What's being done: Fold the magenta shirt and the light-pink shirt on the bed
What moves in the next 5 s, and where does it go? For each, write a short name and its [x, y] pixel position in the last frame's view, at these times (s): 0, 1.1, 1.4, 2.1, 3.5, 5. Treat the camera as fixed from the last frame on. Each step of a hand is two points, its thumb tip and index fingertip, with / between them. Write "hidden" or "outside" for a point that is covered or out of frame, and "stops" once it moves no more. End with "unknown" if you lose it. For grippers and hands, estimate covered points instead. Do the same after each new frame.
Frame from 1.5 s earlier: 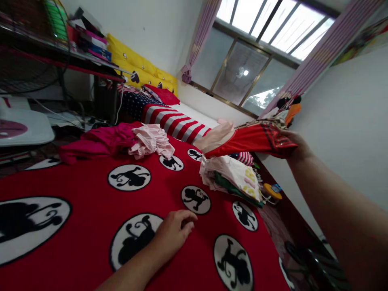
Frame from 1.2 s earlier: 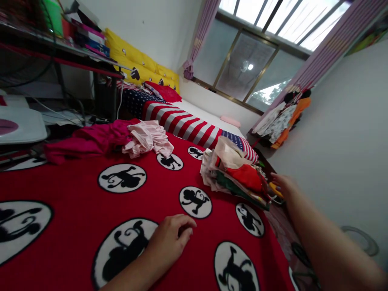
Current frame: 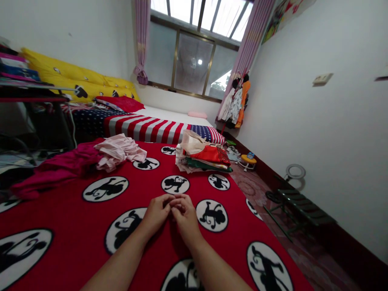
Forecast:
magenta shirt: [62, 167] [62, 167] [62, 167] [62, 167] [62, 167] [67, 142]
left hand: [172, 205]/[179, 201] [172, 204]/[179, 201] [172, 205]/[178, 202] [171, 205]/[179, 202] [171, 204]/[179, 202] [48, 131]/[55, 132]

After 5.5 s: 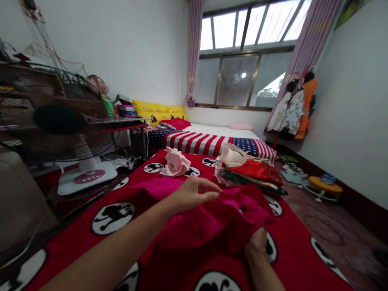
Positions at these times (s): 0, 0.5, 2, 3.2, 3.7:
magenta shirt: [209, 214] [206, 218] [203, 210] [197, 206] [207, 201]
left hand: [221, 196]/[222, 193] [189, 216]/[187, 199] [197, 228]/[198, 213] [166, 199]/[166, 196] [156, 183]/[157, 181]

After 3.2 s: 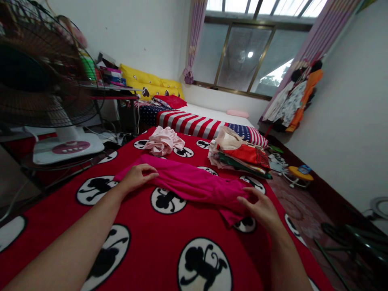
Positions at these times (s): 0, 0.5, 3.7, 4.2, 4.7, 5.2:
magenta shirt: [191, 183] [205, 177] [197, 206] [194, 206] [193, 231] [195, 221]
left hand: [158, 175]/[158, 173] [148, 158]/[149, 156] [127, 206]/[124, 214] unknown
right hand: [239, 197]/[242, 191] [268, 187]/[267, 185] [292, 237]/[298, 226] [268, 273]/[258, 258] unknown

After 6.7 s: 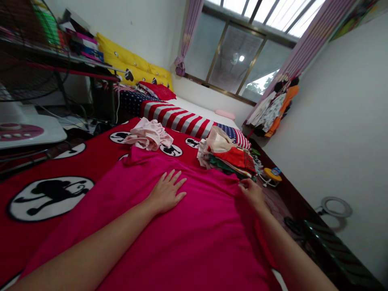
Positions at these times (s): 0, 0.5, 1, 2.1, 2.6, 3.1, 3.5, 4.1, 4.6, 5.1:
magenta shirt: [179, 226] [176, 226] [171, 220] [167, 217] [165, 219] [170, 218] [171, 219] [168, 235] [170, 232] [172, 235]
left hand: [186, 193]/[187, 179] [186, 193]/[187, 179] [170, 175]/[174, 172] [148, 163]/[140, 145] [153, 160]/[148, 151] [178, 165]/[176, 163] [181, 162]/[182, 160] [153, 202]/[165, 188] [58, 245]/[38, 246] [33, 266]/[46, 235]
right hand: [238, 187]/[239, 185] [203, 171]/[208, 168] [190, 179]/[192, 177] [185, 182]/[185, 181] stops

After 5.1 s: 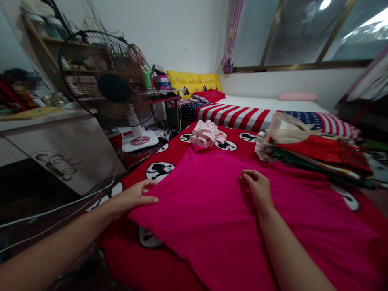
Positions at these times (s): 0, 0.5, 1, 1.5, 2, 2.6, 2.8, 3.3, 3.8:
left hand: [161, 200]/[161, 190] [156, 184]/[151, 185] [192, 162]/[184, 161] [188, 155]/[189, 153] [205, 151]/[203, 146] [228, 167]/[225, 157] [223, 166]/[219, 155] [210, 172]/[209, 159] [167, 179]/[158, 178]

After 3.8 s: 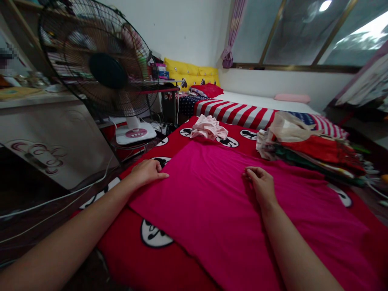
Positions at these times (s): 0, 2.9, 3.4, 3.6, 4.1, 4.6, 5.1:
magenta shirt: [236, 212] [248, 198] [241, 195] [243, 196] [246, 193] [248, 194] [236, 186]
left hand: [168, 175]/[159, 173] [176, 165]/[167, 170] unknown
right hand: [246, 169]/[246, 169] [353, 269]/[350, 242] [311, 238]/[315, 231] [320, 241]/[329, 242] [323, 226]/[326, 220] [360, 241]/[365, 226] outside

